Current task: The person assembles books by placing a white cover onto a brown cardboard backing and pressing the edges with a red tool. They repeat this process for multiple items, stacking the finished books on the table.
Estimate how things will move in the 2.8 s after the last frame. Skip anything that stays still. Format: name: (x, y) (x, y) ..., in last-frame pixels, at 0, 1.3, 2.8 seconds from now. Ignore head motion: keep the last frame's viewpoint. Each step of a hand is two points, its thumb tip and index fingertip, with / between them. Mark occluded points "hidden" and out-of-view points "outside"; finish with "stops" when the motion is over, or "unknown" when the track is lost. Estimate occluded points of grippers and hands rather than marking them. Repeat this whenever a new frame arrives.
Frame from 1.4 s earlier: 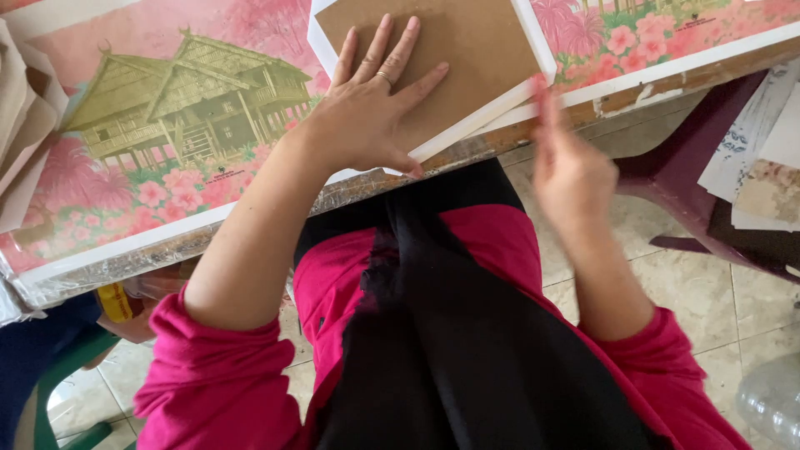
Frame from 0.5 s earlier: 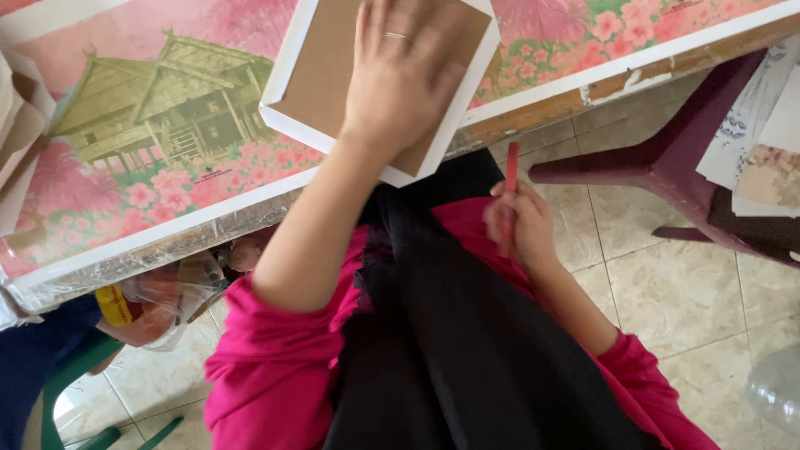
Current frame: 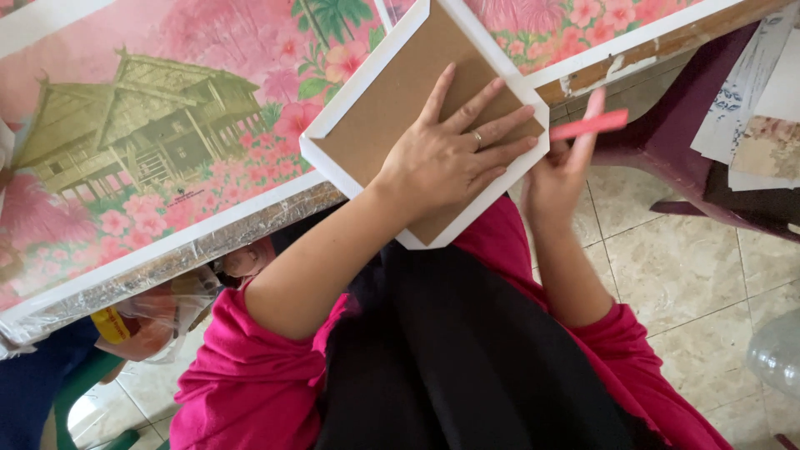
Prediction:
red pressing tool: (588, 125) (446, 145) (626, 113)
white-covered cardboard panel: (425, 122) (373, 71) (467, 102)
left hand: (509, 168)/(543, 139) (388, 177)/(421, 80) (334, 133)/(334, 106)
right hand: (527, 134)/(600, 97) (449, 173)/(440, 133) (584, 139)/(551, 125)

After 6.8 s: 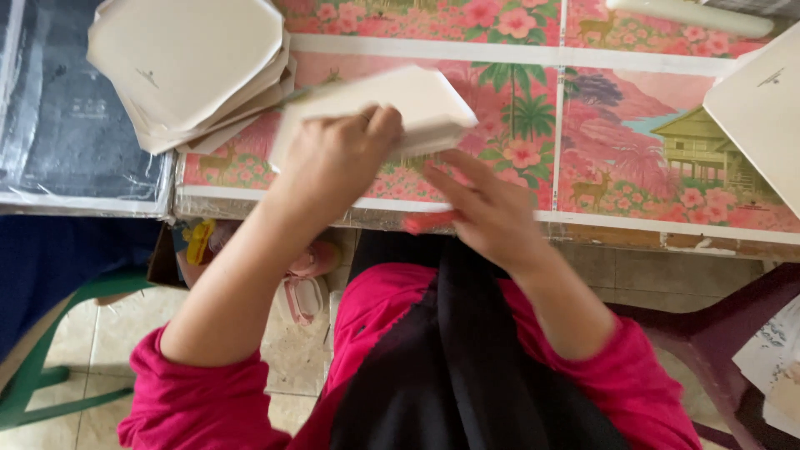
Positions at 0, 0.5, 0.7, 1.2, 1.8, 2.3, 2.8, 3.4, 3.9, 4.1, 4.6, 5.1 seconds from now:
red pressing tool: (431, 221) (454, 209) (474, 217) (562, 215) (633, 285) (680, 300) (707, 256) (639, 222) (486, 251) (511, 287) (664, 281) (534, 316)
white-covered cardboard panel: (394, 135) (418, 166) (407, 162) (477, 171) (548, 171) (572, 229) (568, 171) (559, 157) (558, 153) (546, 180) (556, 237) (549, 189)
white-covered cardboard panel: (369, 110) (386, 128) (267, 72) (408, 57) stops
left hand: (390, 130)/(377, 134) (389, 135)/(378, 136) (258, 72)/(259, 75) (496, 235)/(493, 183) (535, 222)/(559, 198) (626, 278)/(653, 263) (598, 251)/(637, 216) (523, 245)/(587, 192) (601, 165)/(604, 142) (576, 211)/(585, 206) (610, 276)/(640, 268) (623, 271)/(627, 210)
right hand: (457, 191)/(448, 189) (466, 184)/(461, 171) (481, 201)/(479, 200) (562, 200)/(563, 193) (613, 290)/(625, 275) (612, 281)/(665, 281) (688, 285)/(708, 260) (620, 255)/(629, 236) (490, 264)/(494, 238) (524, 304)/(515, 285) (595, 276)/(644, 265) (534, 323)/(547, 298)

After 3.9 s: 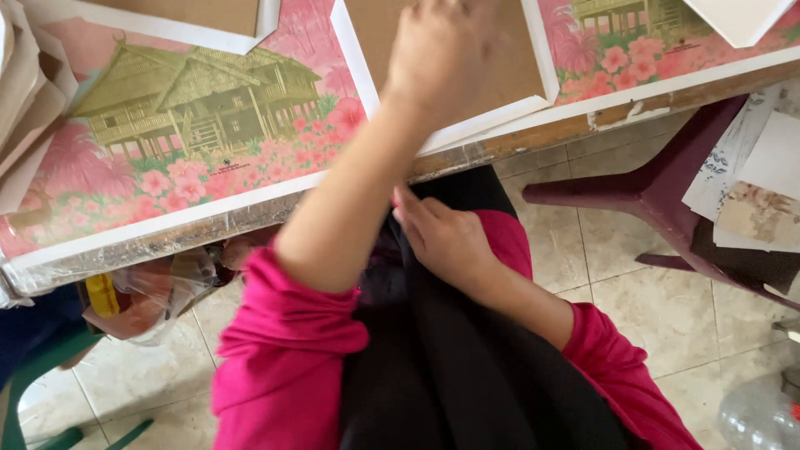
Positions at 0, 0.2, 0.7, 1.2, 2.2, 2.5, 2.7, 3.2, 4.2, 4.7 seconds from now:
red pressing tool: (399, 200) (443, 223) (595, 163) (468, 255) (429, 156) (381, 185) (423, 241) (588, 115) outside outside
white-covered cardboard panel: (444, 50) (437, 92) (472, 156) (448, 98) (410, 67) (408, 65) (385, 70) (466, 100) outside outside
left hand: (495, 48)/(491, 16) (480, 120)/(490, 109) (535, 183)/(564, 163) (550, 169)/(539, 95) (420, 158)/(457, 85) (447, 148)/(458, 80) (411, 154)/(417, 111) (355, 92)/(363, 64) (382, 133)/(386, 121) (364, 114)/(373, 106)
right hand: (408, 212)/(401, 183) (461, 237)/(448, 217) (524, 182)/(574, 149) (472, 260)/(475, 231) (459, 181)/(457, 147) (410, 212)/(403, 182) (430, 251)/(426, 226) (541, 141)/(550, 139) (698, 19)/outside outside

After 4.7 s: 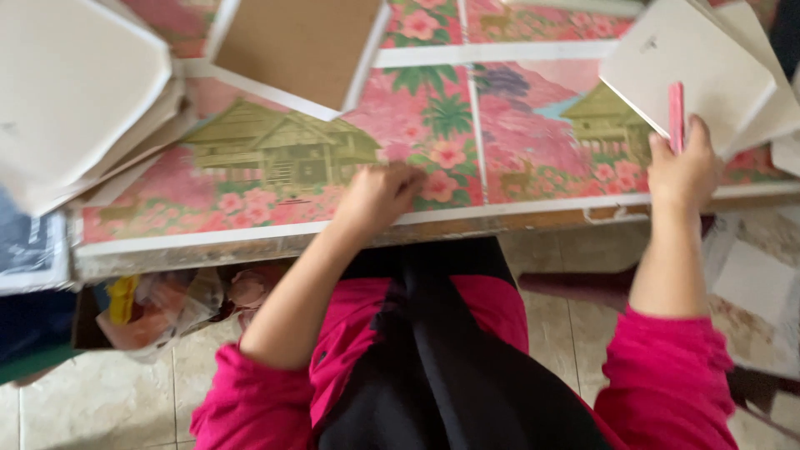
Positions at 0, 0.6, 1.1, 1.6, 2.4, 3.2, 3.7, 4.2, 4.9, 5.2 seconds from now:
red pressing tool: (676, 116) (652, 217) (637, 233) (545, 241) (600, 217) (462, 229) (444, 271) (591, 247) (599, 222) (553, 196)
white-covered cardboard panel: (688, 72) (704, 156) stops
white-covered cardboard panel: (300, 44) (444, 175) (425, 95) (498, 188) (479, 163) (473, 155) (482, 159) (519, 220) (493, 159) (478, 151)
left hand: (414, 175)/(420, 170) (404, 227)/(412, 216) (377, 141)/(365, 147) (537, 229)/(557, 202) (518, 223)/(541, 192) (452, 231)/(494, 181) (516, 219)/(526, 193) (542, 248)/(571, 227) (527, 232)/(556, 187) (502, 208)/(540, 175)
right hand: (653, 135)/(691, 117) (623, 222)/(628, 210) (620, 247)/(616, 228) (504, 256)/(521, 237) (590, 252)/(598, 224) (485, 257)/(489, 230) (461, 289)/(450, 266) (531, 266)/(552, 247) (593, 251)/(598, 226) (550, 225)/(557, 201)

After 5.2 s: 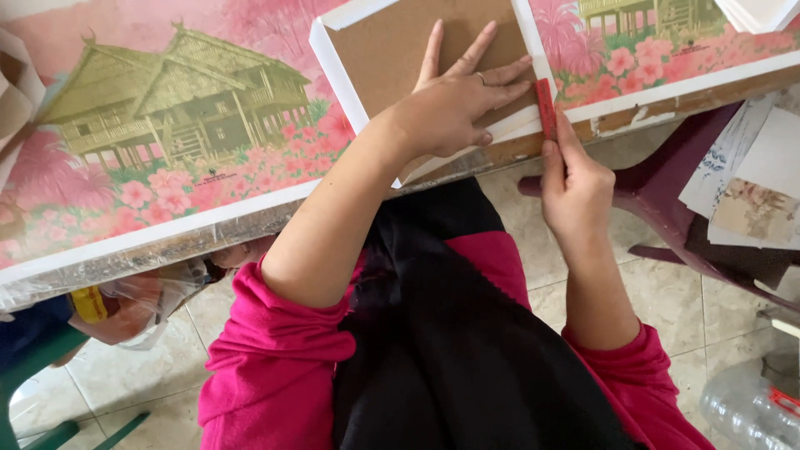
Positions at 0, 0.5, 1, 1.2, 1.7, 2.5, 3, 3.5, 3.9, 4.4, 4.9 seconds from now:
red pressing tool: (546, 110) (434, 174) (368, 227) (472, 196) (628, 122) outside outside (670, 1) (647, 16) (380, 98) (416, 98)
white-covered cardboard panel: (431, 72) (417, 66) (426, 97) (419, 50) (532, 156) outside outside stops
white-covered cardboard panel: outside outside outside outside outside outside outside outside outside (198, 126) (215, 121)
left hand: (481, 137)/(528, 82) (422, 171)/(464, 85) (437, 170)/(459, 87) (388, 110)/(372, 99) (373, 104)/(386, 84) (384, 118)/(402, 104) outside outside outside (260, 205)/(263, 204) (305, 210)/(280, 207)
right hand: (543, 151)/(553, 117) (464, 203)/(463, 165) (399, 244)/(385, 214) (475, 230)/(471, 223) (575, 147)/(585, 140) outside unknown

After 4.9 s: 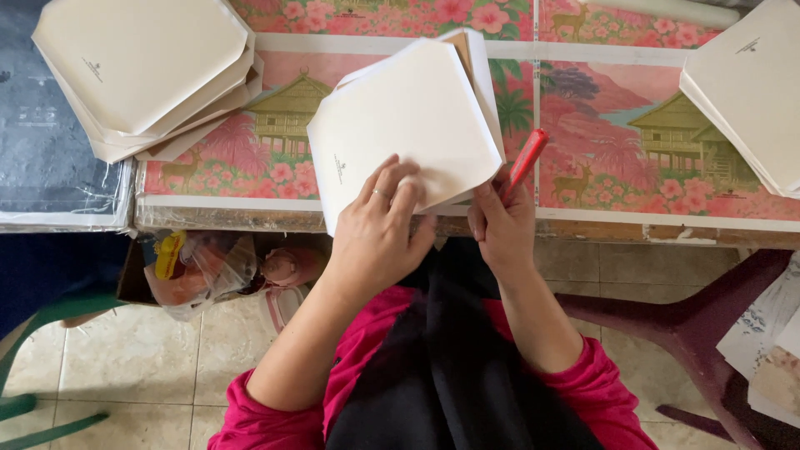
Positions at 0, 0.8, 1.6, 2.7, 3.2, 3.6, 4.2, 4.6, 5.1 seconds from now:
red pressing tool: (522, 164) (510, 161) (504, 263) (681, 276) (675, 249) (623, 222) (568, 207) (534, 287) (657, 271)
white-covered cardboard panel: (402, 131) (376, 91) hidden hidden hidden hidden hidden hidden hidden
white-covered cardboard panel: (465, 69) (421, 131) (251, 123) stops
white-covered cardboard panel: hidden (416, 206) (515, 161) (558, 213) (543, 164) (533, 153) (540, 153) (520, 175) (536, 228)
left hand: (431, 208)/(416, 200) (332, 154)/(321, 133) (441, 175)/(403, 141) (610, 268)/(640, 253) (593, 238)/(615, 214) (552, 214)/(612, 184) (509, 177)/(546, 167) (541, 220)/(548, 207) (594, 270)/(626, 251)
right hand: (483, 181)/(479, 171) (483, 175)/(486, 186) (518, 250)/(514, 241) (613, 262)/(678, 257) (659, 270)/(684, 241) (616, 233)/(629, 205) (556, 235)/(568, 206) (532, 298)/(525, 283) (599, 259)/(646, 248)

